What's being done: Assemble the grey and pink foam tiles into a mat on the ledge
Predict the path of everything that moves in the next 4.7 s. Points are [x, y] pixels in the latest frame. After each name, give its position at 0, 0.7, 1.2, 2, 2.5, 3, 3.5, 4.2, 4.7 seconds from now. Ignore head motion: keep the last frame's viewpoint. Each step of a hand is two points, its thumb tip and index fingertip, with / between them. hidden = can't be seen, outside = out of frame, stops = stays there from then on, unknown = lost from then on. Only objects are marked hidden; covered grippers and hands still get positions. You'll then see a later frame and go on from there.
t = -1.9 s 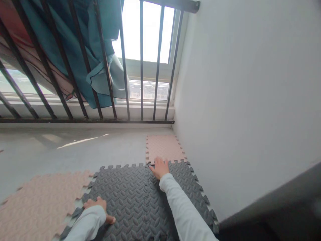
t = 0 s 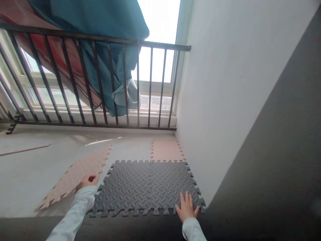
pink foam tile: [79, 175] [129, 153] [136, 149] stops
left hand: [99, 176]/[96, 179] [144, 159]/[144, 159] [149, 158]/[149, 159] [151, 163]/[150, 160] [153, 165]/[150, 159] [155, 159]/[152, 155] [147, 161]/[143, 157] [142, 166]/[139, 161] [140, 165]/[140, 163]
right hand: [179, 207]/[180, 194] [176, 198]/[184, 185] [175, 199]/[182, 184] stops

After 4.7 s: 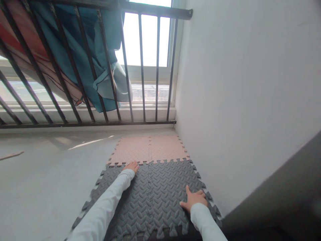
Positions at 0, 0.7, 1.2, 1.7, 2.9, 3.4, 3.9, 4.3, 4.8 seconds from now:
left hand: [138, 166]/[137, 164] [144, 167]/[142, 162] [123, 165]/[120, 160] unknown

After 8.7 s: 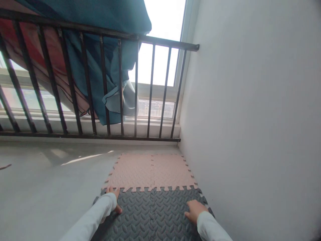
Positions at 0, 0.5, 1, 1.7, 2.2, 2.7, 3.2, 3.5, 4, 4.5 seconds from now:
left hand: [119, 216]/[118, 188] [119, 221]/[117, 192] [119, 208]/[115, 196] [120, 222]/[117, 193] [118, 218]/[116, 191] [118, 215]/[116, 191] [127, 224]/[128, 215] outside outside outside
right hand: [188, 215]/[188, 209] [150, 173]/[155, 165] [148, 161]/[151, 156] [148, 164]/[152, 160] [147, 176]/[150, 172] [148, 208]/[152, 188] outside outside outside outside

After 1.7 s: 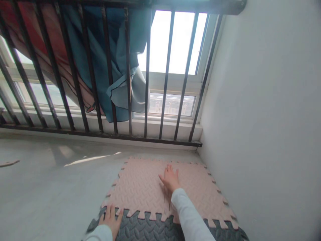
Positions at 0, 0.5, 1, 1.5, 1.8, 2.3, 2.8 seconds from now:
left hand: outside/[120, 210] outside/[119, 208] outside/[119, 207] outside outside outside outside
right hand: [160, 174]/[164, 168] [158, 194]/[162, 186] outside/[165, 217] outside outside outside outside

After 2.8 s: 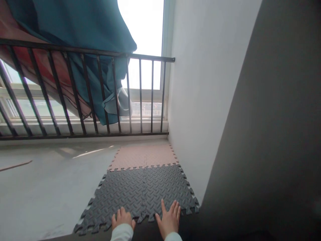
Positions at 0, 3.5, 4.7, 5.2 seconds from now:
pink foam tile: [129, 157] [120, 200] hidden hidden
grey foam tile: [116, 195] hidden [115, 200] [116, 201]
right hand: [154, 212]/[163, 200] [140, 222]/[137, 234] [138, 223]/[137, 236] [137, 226]/[136, 238]

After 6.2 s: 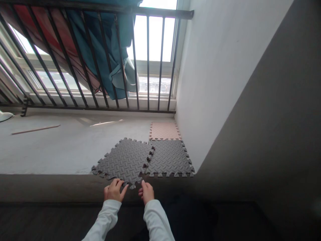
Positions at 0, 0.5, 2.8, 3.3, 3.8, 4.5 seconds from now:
grey foam tile: [125, 159] [125, 159] hidden hidden hidden [92, 162]
right hand: [141, 179]/[140, 186] [141, 179]/[140, 187] [167, 178]/[174, 176] [149, 193]/[148, 188] [157, 179]/[156, 173] [167, 172]/[169, 167]

